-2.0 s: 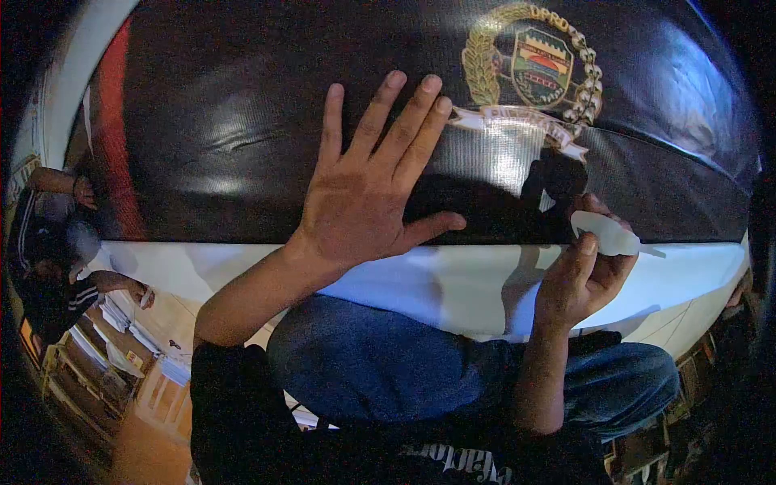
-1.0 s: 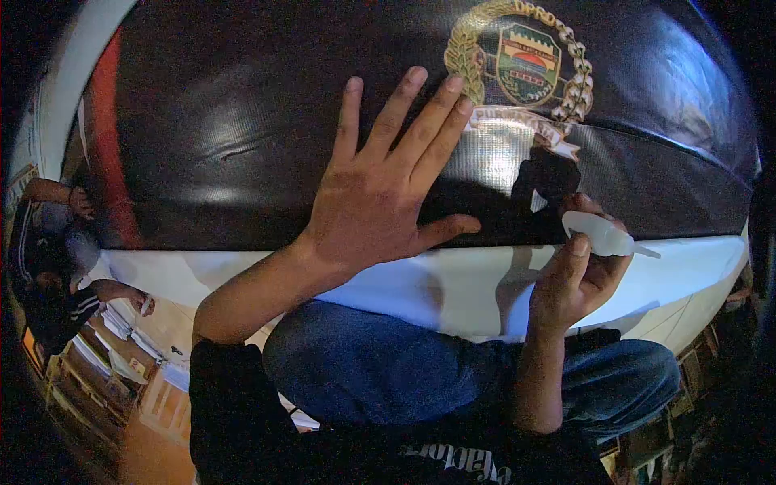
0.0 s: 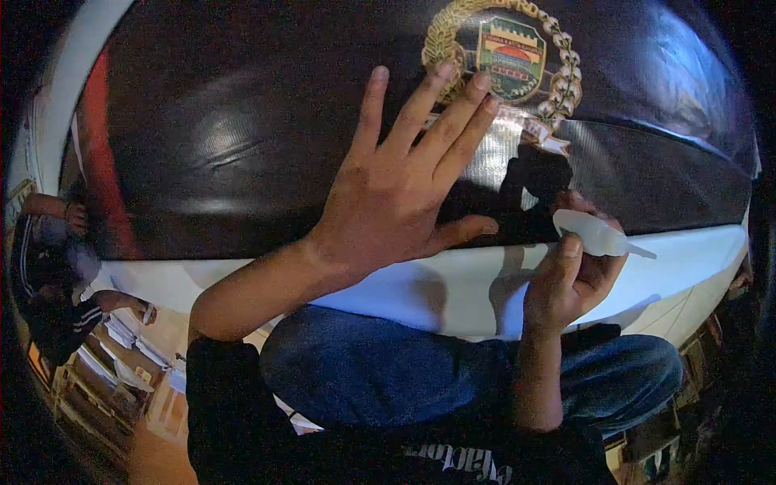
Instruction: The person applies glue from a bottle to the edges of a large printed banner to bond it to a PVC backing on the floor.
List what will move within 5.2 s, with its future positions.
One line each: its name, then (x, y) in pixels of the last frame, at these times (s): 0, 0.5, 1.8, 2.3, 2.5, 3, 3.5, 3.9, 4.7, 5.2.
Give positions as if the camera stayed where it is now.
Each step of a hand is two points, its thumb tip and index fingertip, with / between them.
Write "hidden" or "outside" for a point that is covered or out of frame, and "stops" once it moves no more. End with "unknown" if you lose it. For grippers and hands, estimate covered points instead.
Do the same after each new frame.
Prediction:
small white glue bottle: (595, 234) (596, 235) (607, 245) (604, 241) (604, 240) (603, 238) (603, 239) (603, 240) (618, 249) (651, 264)
right hand: (567, 235)/(599, 214) (565, 235)/(598, 215) (573, 243)/(609, 221) (574, 239)/(606, 219) (572, 240)/(607, 219) (572, 237)/(605, 219) (571, 238)/(604, 217) (571, 240)/(605, 218) (593, 251)/(622, 228) (630, 274)/(657, 248)

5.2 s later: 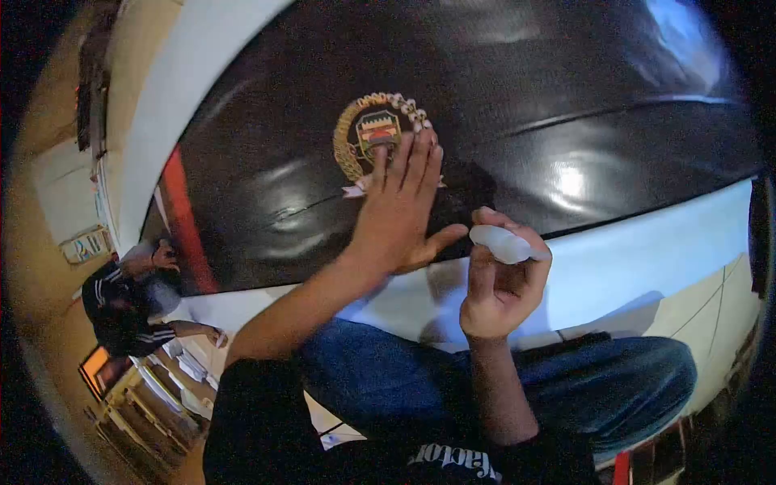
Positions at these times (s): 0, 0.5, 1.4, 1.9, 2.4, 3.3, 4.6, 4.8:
small white glue bottle: (503, 244) (632, 303) hidden hidden (707, 417) (707, 412) stops
left hand: (463, 230)/(437, 148) (514, 206)/(429, 159) (471, 198)/(381, 184) (471, 215)/(380, 183) (530, 215)/(447, 163) (404, 214)/(329, 194) unknown
right hand: (469, 255)/(509, 228) (614, 308)/(644, 280) unknown

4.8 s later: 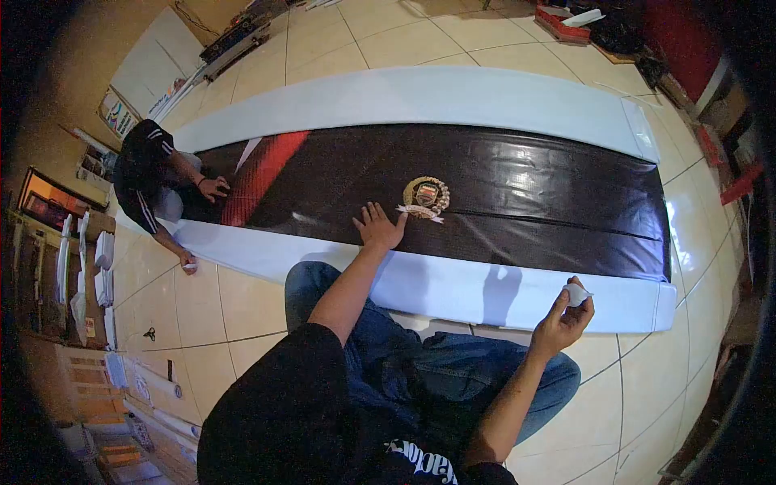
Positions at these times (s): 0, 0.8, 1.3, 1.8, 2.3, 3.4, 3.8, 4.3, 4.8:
small white glue bottle: (577, 295) (577, 294) (576, 293) (571, 293) (546, 281) (460, 246) (456, 244) (443, 239) (440, 229)

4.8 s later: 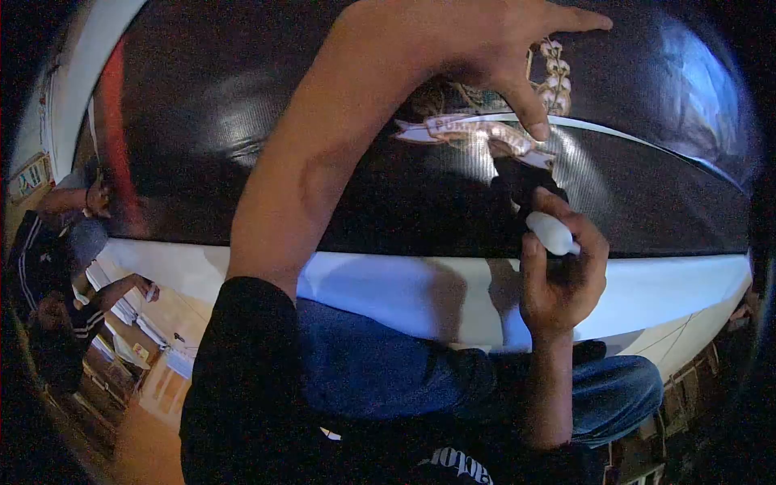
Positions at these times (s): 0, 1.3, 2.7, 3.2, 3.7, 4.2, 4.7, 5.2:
small white glue bottle: (550, 233) (543, 228) (534, 226) (551, 219) (583, 252) (574, 254) (554, 247) (542, 242)
right hand: (524, 233)/(554, 214) (512, 225)/(541, 206) (509, 223)/(531, 206) (532, 230)/(564, 203) (556, 256)/(591, 236) (544, 250)/(587, 235) (514, 245)/(557, 228) (508, 240)/(540, 217)

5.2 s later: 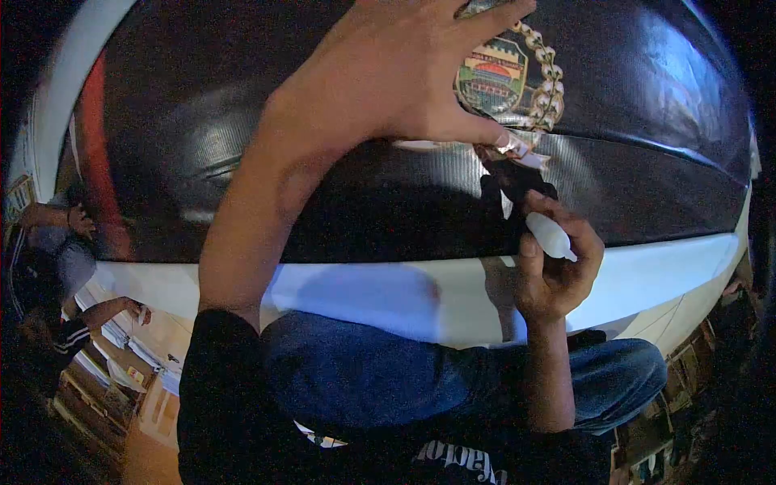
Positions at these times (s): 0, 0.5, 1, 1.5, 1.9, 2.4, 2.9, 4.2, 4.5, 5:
small white glue bottle: (549, 236) (538, 228) (534, 226) (531, 220) (535, 220) (534, 224) (528, 224) (526, 202) (519, 201) (524, 210)
left hand: (492, 130)/outside (478, 133)/outside (450, 138)/outside (437, 138)/outside (439, 137)/outside (478, 144)/outside (482, 131)/outside (455, 135)/(470, 17) (449, 132)/outside (447, 121)/outside
right hand: (516, 237)/(546, 212) (510, 230)/(533, 203) (510, 228)/(536, 199) (503, 222)/(530, 196) (505, 225)/(534, 197) (502, 227)/(529, 203) (499, 226)/(525, 201) (507, 210)/(531, 184) (502, 204)/(523, 183) (502, 214)/(528, 192)

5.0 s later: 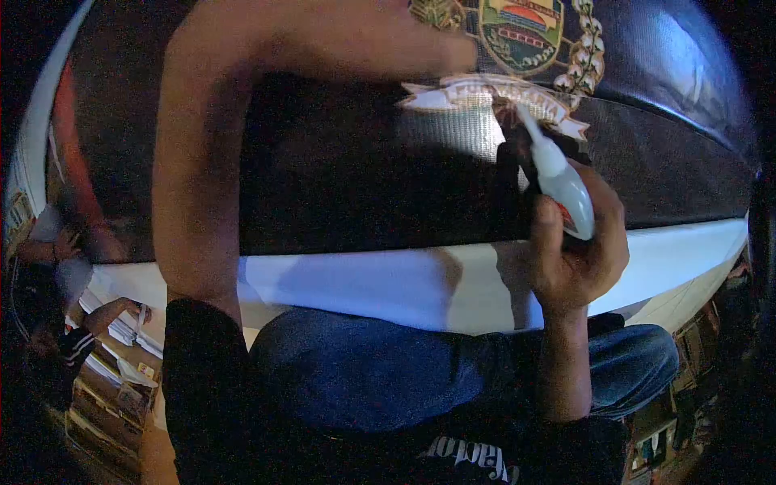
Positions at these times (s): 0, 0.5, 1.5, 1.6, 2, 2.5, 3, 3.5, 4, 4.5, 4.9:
small white glue bottle: (563, 189) (553, 198) (690, 403) (690, 404) (692, 405) (679, 409) (662, 386) (651, 452) hidden (700, 358) (615, 318)
left hand: (472, 75)/outside (280, 89)/outside (619, 219)/(607, 137) (619, 214)/(608, 132) (592, 189)/(491, 101) (533, 391)/(537, 364) (516, 405)/(512, 388) (522, 441)/(525, 431) (508, 434)/(476, 418) (485, 433)/(486, 411) (291, 293)/(273, 225)
right hand: (535, 192)/(568, 167) (531, 202)/(566, 176) (683, 407)/(699, 396) (684, 408)/(699, 396) (686, 411)/(700, 400) (669, 421)/(685, 400) (649, 394)/(668, 380) (635, 459)/(659, 444) unknown

